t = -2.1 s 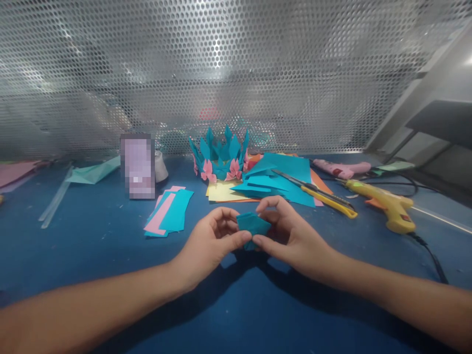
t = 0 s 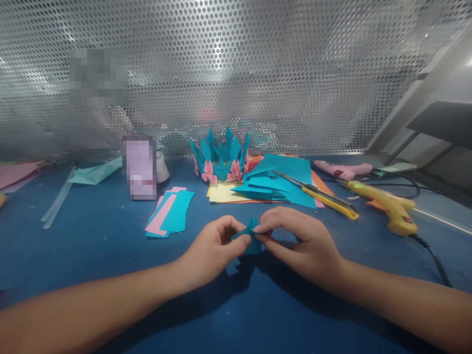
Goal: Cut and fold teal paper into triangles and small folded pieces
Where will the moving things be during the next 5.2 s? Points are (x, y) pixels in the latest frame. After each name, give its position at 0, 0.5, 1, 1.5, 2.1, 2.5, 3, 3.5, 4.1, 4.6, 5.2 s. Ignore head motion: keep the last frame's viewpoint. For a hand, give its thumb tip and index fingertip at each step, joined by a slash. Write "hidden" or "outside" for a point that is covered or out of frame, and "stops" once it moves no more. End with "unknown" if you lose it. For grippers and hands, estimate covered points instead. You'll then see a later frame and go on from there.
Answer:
left hand: (257, 238)/(243, 239) (258, 233)/(242, 236) (259, 231)/(243, 231) (256, 229)/(244, 231) (253, 230)/(244, 229) (254, 231)/(244, 230) (255, 232)/(246, 234) (251, 228)/(244, 226) (251, 229)/(249, 239) (249, 234)/(242, 241) (254, 245)/(238, 253)
right hand: (263, 232)/(260, 236) (259, 230)/(259, 232) (262, 236)/(254, 238) (267, 234)/(253, 237) (253, 230)/(263, 239) (253, 235)/(270, 241) (250, 240)/(270, 243) (249, 244)/(265, 249) (252, 232)/(268, 240) (248, 241)/(263, 247) (257, 230)/(262, 245)

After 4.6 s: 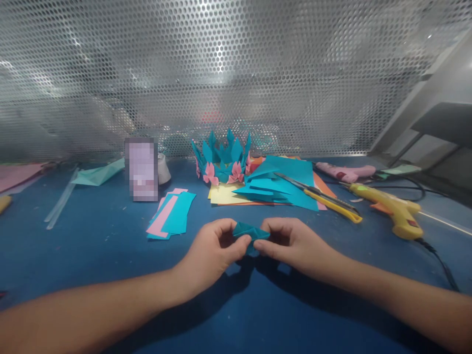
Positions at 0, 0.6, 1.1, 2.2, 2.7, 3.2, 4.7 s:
small folded teal paper: (251, 234) (255, 247) (254, 243) (250, 239) (250, 239) (249, 239) (256, 235)
left hand: (252, 237)/(244, 244) (257, 248)/(240, 257) (254, 242)/(241, 252) (257, 242)/(247, 247) (258, 240)/(248, 247) (260, 240)/(250, 247) (254, 240)/(253, 247)
right hand: (251, 245)/(265, 251) (259, 233)/(265, 249) (265, 226)/(266, 229) (262, 234)/(261, 238) (259, 240)/(259, 246) (259, 241)/(256, 240) (260, 236)/(269, 241)

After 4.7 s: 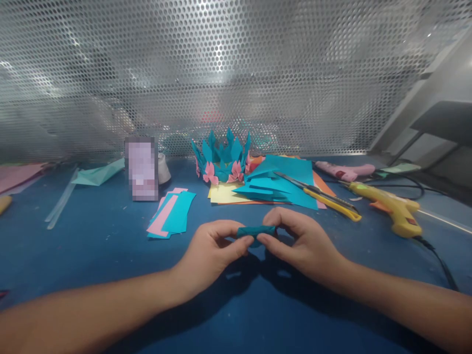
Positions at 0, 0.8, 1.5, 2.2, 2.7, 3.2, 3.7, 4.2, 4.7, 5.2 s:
small folded teal paper: (255, 233) (253, 235) (261, 227) (246, 225) (247, 223) (250, 227) (250, 230) stops
left hand: (254, 238)/(252, 245) (254, 237)/(250, 242) (260, 241)/(257, 255) (250, 224)/(250, 242) (258, 227)/(258, 244) (262, 235)/(263, 251) (262, 237)/(264, 253) (264, 238)/(261, 248) (260, 236)/(260, 249) (261, 239)/(256, 247)
right hand: (260, 234)/(268, 239) (259, 238)/(271, 244) (269, 233)/(276, 239) (262, 240)/(255, 242) (259, 230)/(261, 235) (257, 233)/(269, 243) (256, 234)/(268, 243) (254, 234)/(265, 231) (255, 234)/(268, 247) (259, 234)/(275, 254)

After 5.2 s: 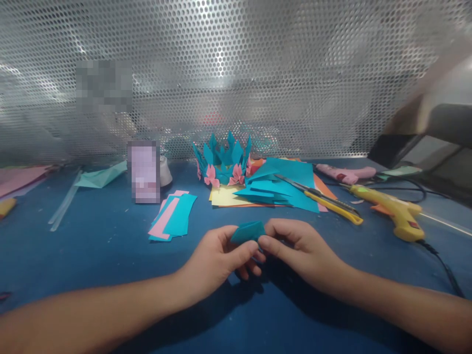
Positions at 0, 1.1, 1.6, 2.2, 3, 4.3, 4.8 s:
small folded teal paper: (248, 233) (251, 233) (255, 240) (254, 250) (255, 251) (255, 243) (255, 244)
left hand: (263, 243)/(257, 251) (254, 233)/(250, 236) (258, 241)/(250, 242) (260, 242)/(245, 249) (261, 242)/(249, 247) (260, 237)/(251, 241) (256, 234)/(250, 242)
right hand: (260, 238)/(276, 258) (259, 241)/(257, 222) (260, 236)/(261, 234) (264, 242)/(255, 247) (260, 242)/(263, 246) (266, 235)/(263, 242) (267, 235)/(259, 242)

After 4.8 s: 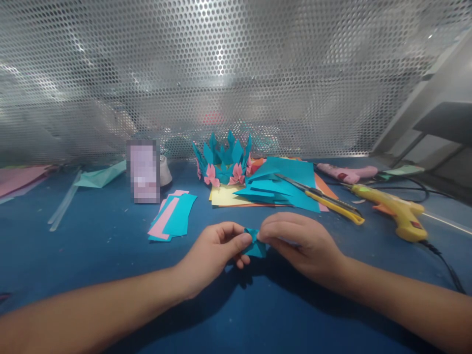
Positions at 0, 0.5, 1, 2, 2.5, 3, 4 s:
left hand: (256, 234)/(250, 242) (258, 238)/(246, 246) (260, 237)/(247, 247) (258, 245)/(245, 249) (257, 240)/(252, 241) (257, 237)/(257, 247) (252, 236)/(247, 244)
right hand: (267, 234)/(259, 243) (267, 238)/(261, 248) (269, 238)/(261, 250) (253, 247)/(262, 247) (255, 239)/(266, 239) (256, 235)/(264, 236) (260, 237)/(254, 237)

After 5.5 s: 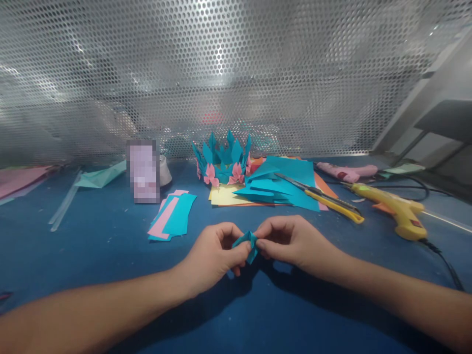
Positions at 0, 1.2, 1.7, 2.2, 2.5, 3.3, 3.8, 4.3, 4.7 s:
small folded teal paper: (249, 245) (250, 250) (250, 251) (251, 245) (250, 244) (251, 245) (251, 247) (251, 253) (252, 255)
left hand: (260, 246)/(244, 250) (260, 256)/(247, 256) (262, 256)/(250, 258) (260, 245)/(247, 250) (260, 244)/(247, 249) (264, 248)/(250, 249) (262, 244)/(248, 251) (264, 254)/(250, 257) (265, 259)/(249, 262)
right hand: (252, 248)/(257, 246) (254, 248)/(260, 247) (255, 249)/(265, 252) (256, 237)/(255, 240) (256, 241)/(253, 240) (256, 246)/(259, 242) (255, 247)/(256, 244) (259, 249)/(263, 250) (256, 241)/(261, 254)

